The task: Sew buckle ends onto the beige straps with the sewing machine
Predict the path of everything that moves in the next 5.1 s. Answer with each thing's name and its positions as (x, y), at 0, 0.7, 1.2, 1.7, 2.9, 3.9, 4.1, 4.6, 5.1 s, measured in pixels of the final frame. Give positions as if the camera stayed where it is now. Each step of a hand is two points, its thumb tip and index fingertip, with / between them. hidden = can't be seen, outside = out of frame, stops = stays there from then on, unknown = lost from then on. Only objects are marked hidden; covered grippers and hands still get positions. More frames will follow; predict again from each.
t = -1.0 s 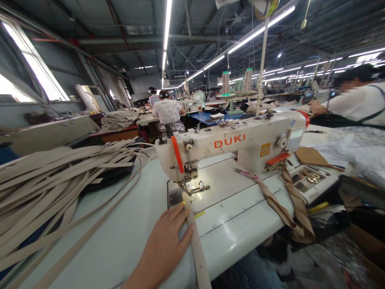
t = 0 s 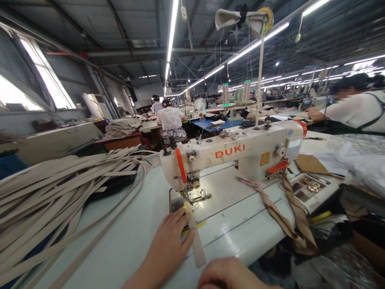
long beige strap: (195, 237) (190, 216) (190, 212) (188, 206) (188, 203) (186, 200) (185, 200) (183, 200) (181, 206)
left hand: (192, 229)/(191, 216) (190, 222)/(189, 211) (189, 220)/(190, 213) (189, 219)/(189, 209) (188, 210)/(189, 204) (186, 211)/(188, 204) (184, 209)/(187, 204) (182, 193)/(186, 194) (175, 210)/(178, 209)
right hand: (202, 288)/outside (198, 227)/(200, 229) (195, 216)/(198, 216) (193, 211)/(195, 211) (193, 209)/(195, 211) (197, 200)/(195, 203) (197, 199)/(195, 202) (199, 195)/(198, 199) (195, 203)/(194, 206)

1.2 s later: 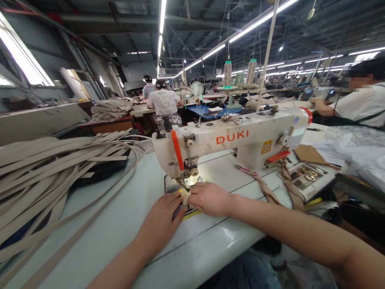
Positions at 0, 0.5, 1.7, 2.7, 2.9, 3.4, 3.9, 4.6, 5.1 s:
long beige strap: (185, 199) (183, 194) (183, 190) (182, 188) (181, 187) (178, 187) (176, 193) (139, 186) (140, 186)
left hand: (184, 207)/(185, 200) (184, 206)/(184, 196) (184, 197)/(185, 192) (182, 198)/(184, 191) (180, 197)/(183, 191) (177, 180)/(181, 181) (169, 197)/(173, 196) (176, 197)/(184, 195) (176, 196)/(185, 195)
right hand: (191, 203)/(194, 204) (189, 199)/(191, 198) (189, 196)/(191, 198) (193, 187)/(191, 190) (194, 186)/(191, 189) (196, 182)/(194, 186) (191, 190)/(189, 193) (188, 197)/(187, 196) (188, 197)/(188, 196)

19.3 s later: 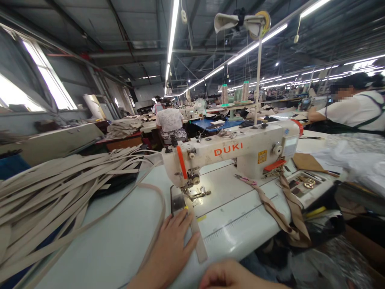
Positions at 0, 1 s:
long beige strap: (196, 234) (189, 210)
left hand: (195, 233)/(194, 214) (188, 218)/(189, 209)
right hand: outside (197, 216)/(198, 217)

